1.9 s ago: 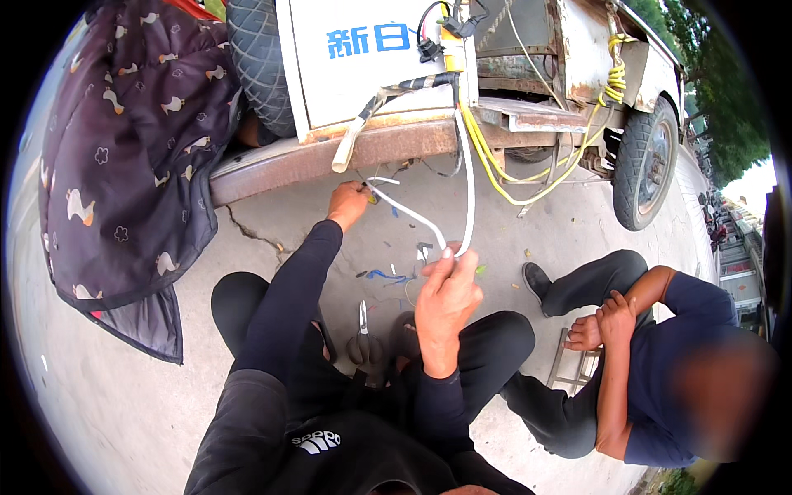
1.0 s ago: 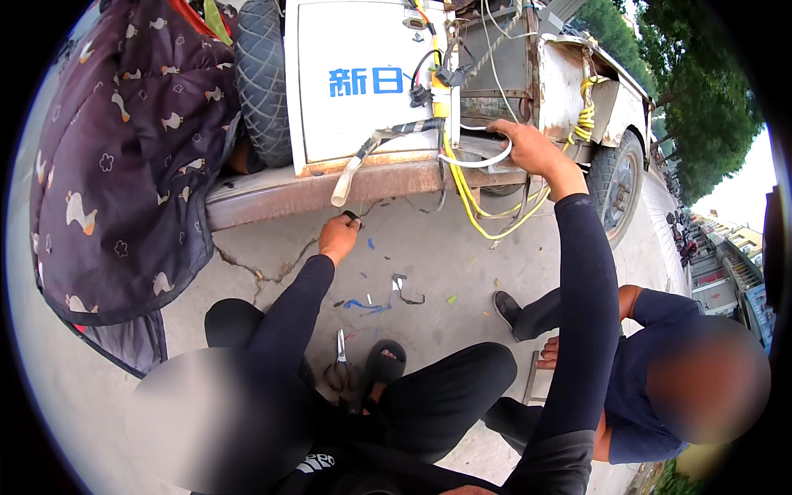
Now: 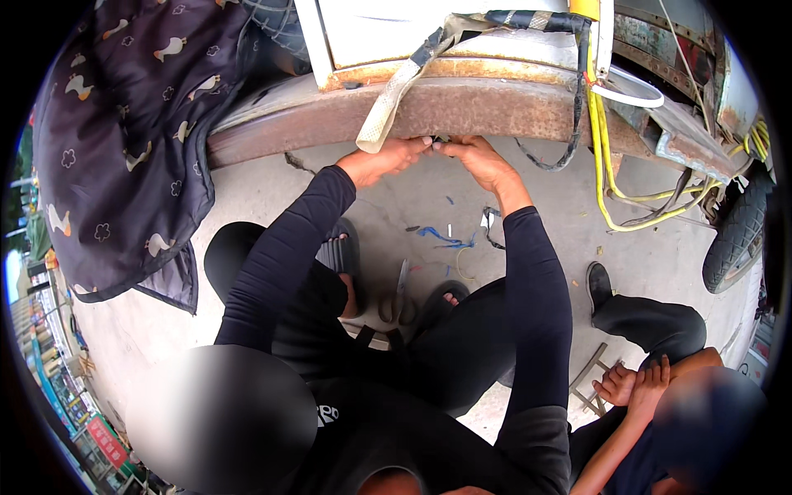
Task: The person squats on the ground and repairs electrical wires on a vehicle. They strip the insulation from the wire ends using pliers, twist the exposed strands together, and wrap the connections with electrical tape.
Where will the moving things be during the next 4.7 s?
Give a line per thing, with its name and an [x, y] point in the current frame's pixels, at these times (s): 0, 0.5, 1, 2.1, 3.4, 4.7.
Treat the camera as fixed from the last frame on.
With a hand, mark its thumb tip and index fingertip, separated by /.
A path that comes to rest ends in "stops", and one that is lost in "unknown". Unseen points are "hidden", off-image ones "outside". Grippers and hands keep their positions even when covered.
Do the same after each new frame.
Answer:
black electrical tape roll with yellow core: [438, 142] [448, 170] [445, 147] [463, 163] hidden [455, 156]
left hand: [429, 140]/[429, 154] [425, 145]/[417, 148] [420, 157]/[423, 150] [424, 152]/[425, 150] [428, 154]/[424, 160] [431, 145]/[433, 153]
right hand: [437, 147]/[437, 137] [437, 153]/[437, 148] [445, 129]/[438, 139] [438, 158]/[450, 159] [443, 156]/[451, 158] [436, 153]/[442, 146]

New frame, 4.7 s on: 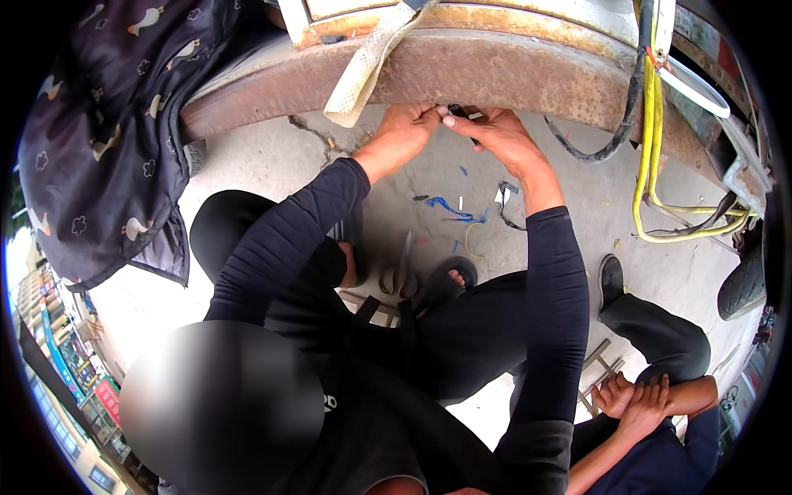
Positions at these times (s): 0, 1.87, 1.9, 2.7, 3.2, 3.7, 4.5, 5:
black electrical tape roll with yellow core: [470, 126] [483, 142] [484, 144] [480, 118] [482, 141] [458, 135] [479, 138] [475, 150]
left hand: [443, 111]/[446, 120] [461, 110]/[461, 109] [459, 110]/[459, 108] [462, 92]/[475, 115] [459, 119]/[463, 128] [458, 131]/[453, 126] [459, 128]/[465, 132] [455, 131]/[455, 126]
right hand: [447, 122]/[456, 113] [459, 122]/[478, 112] [457, 121]/[477, 111] [478, 101]/[481, 94] [461, 124]/[475, 113] [447, 117]/[467, 121] [459, 129]/[473, 113] [449, 130]/[476, 118]

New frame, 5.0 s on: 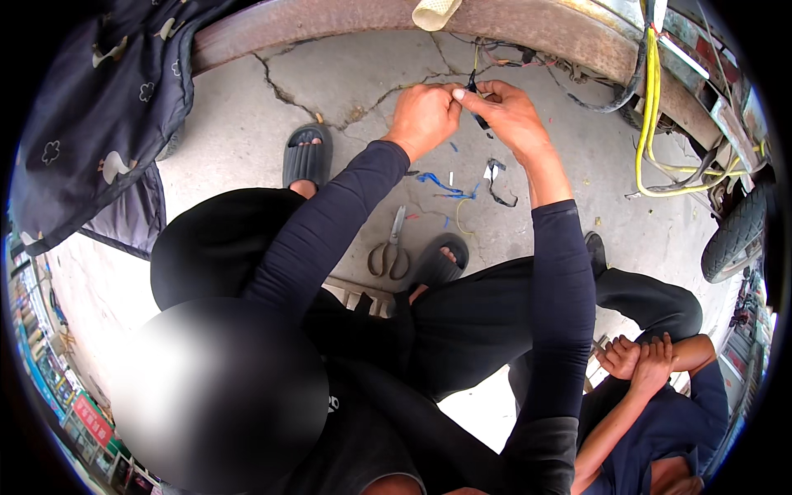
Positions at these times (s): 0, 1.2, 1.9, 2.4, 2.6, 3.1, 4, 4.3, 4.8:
black electrical tape roll with yellow core: [480, 116] [484, 118] [463, 87] [482, 103] [480, 98] [495, 93] [473, 107] [489, 109] [497, 178]
thin red wire with taped splice: [464, 89] [460, 91] [453, 83] [453, 85] [454, 85] [457, 76] hidden hidden [444, 98]
left hand: [460, 98]/[458, 95] [456, 97]/[457, 91] [454, 72]/[460, 105] [452, 89]/[450, 89] [448, 94]/[448, 89] [456, 73]/[452, 95] [466, 85]/[461, 88] [484, 79]/[483, 87] [474, 73]/[469, 82]
right hand: [459, 93]/[479, 89] [462, 98]/[473, 91] [468, 89]/[461, 74] [462, 85]/[465, 93] [470, 75]/[467, 90] [486, 82]/[484, 80] [473, 81]/[465, 87] [488, 84]/[482, 93] [492, 139]/[477, 143]

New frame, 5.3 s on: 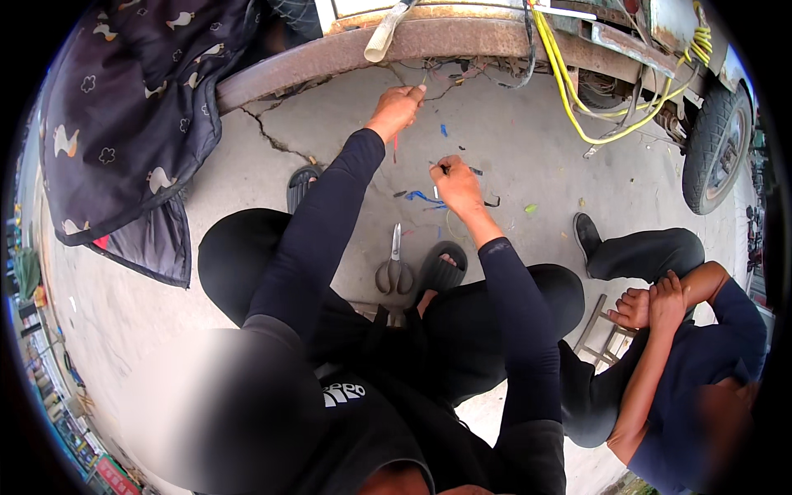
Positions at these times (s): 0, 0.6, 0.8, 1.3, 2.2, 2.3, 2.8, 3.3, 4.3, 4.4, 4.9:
black electrical tape roll with yellow core: [443, 172] [420, 225] [425, 229] stops
thin red wire with taped splice: [401, 127] [418, 132] [418, 121] [414, 118] [442, 119] [445, 116] [452, 71] [455, 58] stops
left hand: [424, 86]/[416, 104] [426, 112]/[428, 130] [421, 118]/[423, 133] [414, 131]/[419, 147] [426, 124]/[437, 108] [437, 119]/[447, 107] [442, 74]/[441, 71] [453, 60]/[451, 54] stops
right hand: [431, 167]/[441, 167] [415, 211]/[431, 209] [420, 183]/[422, 184] [438, 140]/[431, 140] [441, 131]/[433, 129] [446, 123]/[438, 122] [471, 73]/[468, 71] [483, 87]/[487, 78] [477, 77]/[479, 69] [477, 77]/[479, 69] [482, 65]/[473, 60]

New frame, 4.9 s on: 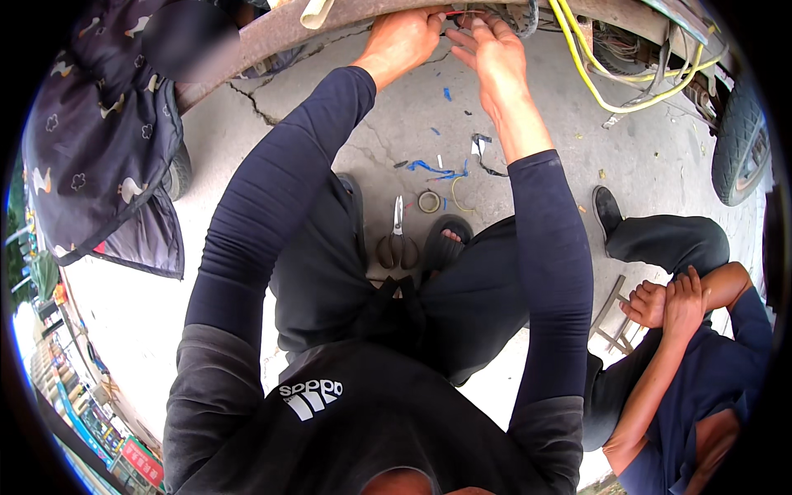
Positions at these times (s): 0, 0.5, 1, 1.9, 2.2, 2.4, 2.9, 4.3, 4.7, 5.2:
thin red wire with taped splice: [450, 14] [448, 15] [451, 18] [458, 17] [454, 17] [450, 18] [458, 18] [473, 21] stops
left hand: [434, 16]/[436, 11] [430, 17]/[427, 10] [444, 16]/[440, 13] [449, 13]/[451, 20] [444, 13]/[446, 27] [439, 15]/[444, 29] [452, 18]/[463, 24] [471, 15]/[473, 27] [470, 17]/[471, 32] [468, 13]/[463, 21]
right hand: [475, 19]/[466, 15] [470, 11]/[458, 18] [469, 16]/[458, 16] [474, 24]/[479, 24] [472, 15]/[475, 17] [466, 16]/[462, 17] [463, 19]/[456, 25] [471, 29]/[466, 37] [463, 31]/[456, 40] [467, 27]/[457, 39]

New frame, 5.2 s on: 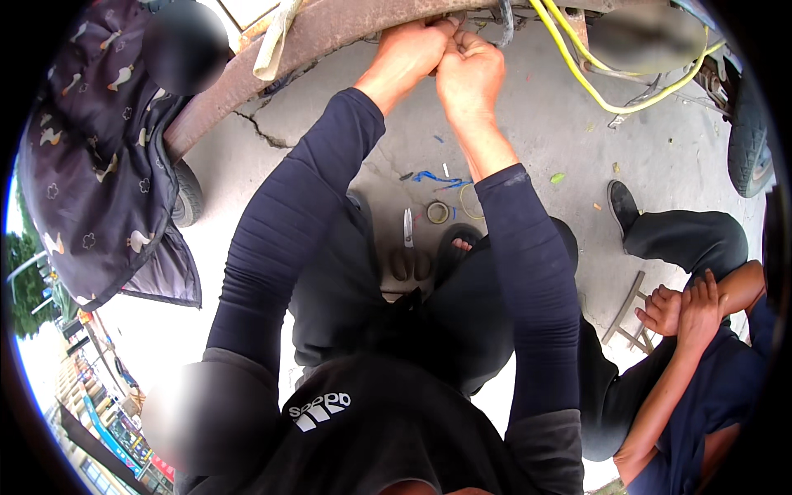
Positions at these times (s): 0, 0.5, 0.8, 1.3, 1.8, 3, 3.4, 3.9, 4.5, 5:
white cable: hidden outside outside outside [608, 47] [468, 85] [446, 72] [444, 84] [406, 90] [413, 109]
thin red wire with taped splice: [453, 32] [433, 27] [420, 42] [420, 42] [420, 42] [435, 29] [431, 31] [427, 38] stops
left hand: [447, 16]/[445, 24] [454, 33]/[440, 26] [408, 76]/[398, 48] [446, 165]/[431, 153] [489, 51]/[509, 55] [442, 60]/[437, 50] [420, 58]/[420, 51] [436, 93]/[441, 92] [412, 88]/[416, 86] [413, 110]/[423, 111]
right hand: [447, 33]/[438, 47] [424, 68]/[422, 71] [423, 126]/[430, 119] outside [551, 35]/[591, 30] [470, 71]/[454, 68] [447, 55]/[432, 54] [454, 63]/[440, 62] [504, 130]/[497, 137] [398, 241]/[408, 247]

